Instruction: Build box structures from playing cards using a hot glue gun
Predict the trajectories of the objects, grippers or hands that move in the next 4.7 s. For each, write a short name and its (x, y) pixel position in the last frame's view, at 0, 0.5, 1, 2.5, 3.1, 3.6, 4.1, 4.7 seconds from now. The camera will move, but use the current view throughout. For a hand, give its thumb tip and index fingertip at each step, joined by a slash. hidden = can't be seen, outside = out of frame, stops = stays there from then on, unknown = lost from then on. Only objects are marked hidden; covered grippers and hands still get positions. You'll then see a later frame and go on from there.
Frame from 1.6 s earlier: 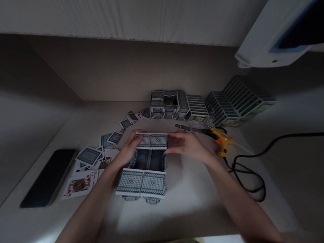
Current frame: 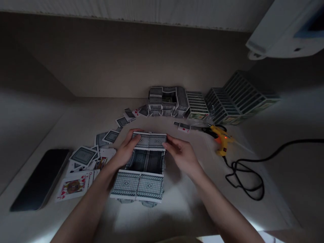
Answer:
left hand: (140, 135)/(143, 133) (139, 135)/(143, 132) (140, 135)/(143, 133) (138, 133)/(144, 133) (139, 132)/(144, 133) (138, 133)/(143, 134) (138, 133)/(144, 132) (162, 152)/(163, 134)
right hand: (163, 144)/(161, 136) (162, 144)/(162, 140) (161, 144)/(163, 141) (164, 139)/(164, 137) (163, 139)/(163, 137) (164, 140)/(162, 137) (164, 143)/(162, 146) (162, 139)/(168, 137)

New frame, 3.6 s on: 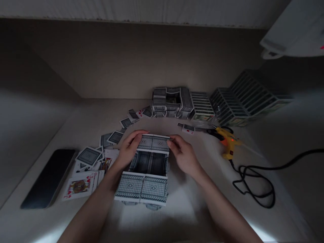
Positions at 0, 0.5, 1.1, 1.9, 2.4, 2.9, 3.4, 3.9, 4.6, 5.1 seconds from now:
yellow hot glue gun: (229, 142) (229, 142) (229, 142) (230, 140) (216, 141) (189, 136) (190, 134) (190, 136) (191, 138) (190, 139)
left hand: (142, 134)/(147, 135) (142, 134)/(147, 133) (166, 154)/(167, 135) (169, 150)/(168, 137) (170, 151)/(169, 137) (171, 152)/(169, 136) (171, 152)/(168, 136) (171, 152)/(169, 136) (168, 150)/(171, 136) (169, 150)/(171, 135)
right hand: (168, 142)/(166, 139) (168, 144)/(165, 148) (166, 141)/(172, 139) (220, 139)/(239, 142) (209, 149)/(221, 132) (190, 145)/(187, 128) (195, 143)/(181, 129) (196, 147)/(183, 131) (197, 148)/(185, 133) (193, 149)/(185, 133)

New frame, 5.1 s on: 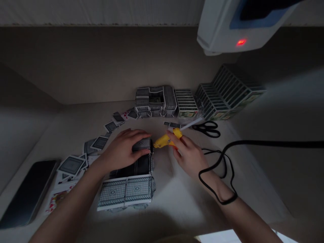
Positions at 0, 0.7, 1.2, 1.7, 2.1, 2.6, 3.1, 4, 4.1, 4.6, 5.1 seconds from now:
playing-card box with open top: (127, 173) (127, 173) (127, 172) (127, 172) (128, 172) (128, 172) (129, 173) (126, 168) (127, 168) (114, 167) (114, 174)
yellow hot glue gun: (170, 138) (170, 140) (195, 136) (193, 138) (197, 144) stops
left hand: (151, 151)/(153, 136) (150, 151)/(152, 136) (149, 151)/(151, 136) (149, 152)/(151, 136) (142, 154)/(152, 136) (144, 145)/(150, 138) (147, 145)/(154, 140) (121, 139)/(133, 128) (119, 138)/(132, 129) (107, 132)/(114, 121) (112, 136)/(114, 127)
right hand: (176, 148)/(166, 133) (179, 149)/(168, 134) (194, 144)/(196, 129) (189, 145)/(193, 134) (158, 163)/(152, 144) (155, 167)/(152, 142) (155, 164)/(148, 144) (147, 144)/(133, 131) (143, 141)/(132, 130) (136, 126)/(132, 123) (135, 126)/(136, 128)

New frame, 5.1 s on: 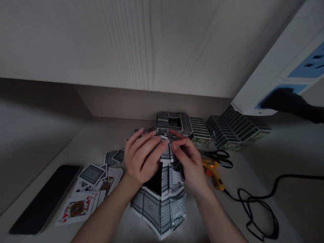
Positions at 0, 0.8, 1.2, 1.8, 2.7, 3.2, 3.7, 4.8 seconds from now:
playing-card box with open top: (159, 182) (162, 189) (164, 190) (164, 190) (160, 193) (157, 190) (156, 190) (162, 191)
left hand: (161, 150)/(167, 144) (161, 158)/(165, 163) (164, 160)/(164, 168) (162, 159)/(167, 165) (157, 159)/(157, 174) (157, 158)/(156, 174) (158, 160)/(155, 174) (159, 163)/(158, 169)
right hand: (173, 145)/(173, 147) (172, 152)/(172, 152) (173, 156)/(172, 155) (172, 151)/(173, 146) (169, 160)/(172, 152) (168, 160)/(173, 154) (167, 161)/(172, 154) (168, 164)/(171, 158)

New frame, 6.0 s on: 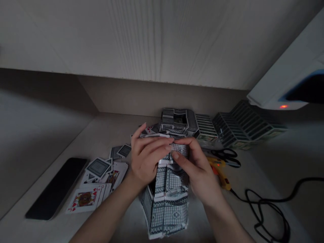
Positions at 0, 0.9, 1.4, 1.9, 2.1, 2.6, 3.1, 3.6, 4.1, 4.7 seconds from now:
playing-card box with open top: (166, 185) (166, 182) (166, 179) (161, 176) (160, 180) (157, 181) (155, 183) (157, 179) (158, 180) (156, 178)
left hand: (168, 153)/(173, 150) (169, 149)/(178, 145) (164, 148)/(175, 141) (161, 145)/(170, 137) (162, 145)/(170, 138) (160, 145)/(169, 139) (159, 147)/(172, 139) (155, 146)/(162, 150) (156, 145)/(161, 156) (160, 150)/(163, 158)
right hand: (175, 152)/(176, 146) (175, 150)/(179, 152) (175, 150)/(173, 148) (174, 155)/(167, 149) (175, 156)/(166, 152) (172, 160)/(163, 153) (164, 169)/(161, 151) (166, 169)/(162, 151) (170, 169)/(164, 149) (155, 181)/(166, 149)

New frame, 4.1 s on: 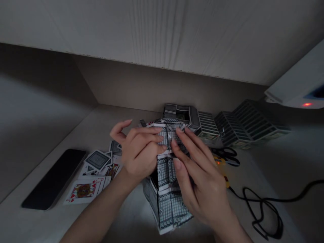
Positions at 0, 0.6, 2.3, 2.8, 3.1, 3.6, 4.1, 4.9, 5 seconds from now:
playing-card box with open top: (164, 175) (161, 173) (161, 176) (164, 179) (164, 177) (163, 171) (165, 169) (160, 170) (160, 174)
left hand: (163, 139)/(167, 151) (167, 145)/(169, 154) (166, 153)/(168, 157) (166, 149)/(171, 161) (166, 153)/(170, 163) (157, 138)/(164, 144) (160, 135)/(166, 143) (166, 145)/(171, 154) (169, 151)/(172, 159)
right hand: (175, 164)/(170, 144) (160, 176)/(171, 144) (160, 183)/(169, 148) (157, 192)/(171, 152) (156, 188)/(172, 151) (163, 173)/(168, 141) (178, 161)/(175, 140) (164, 168)/(169, 145) (165, 171)/(168, 149)

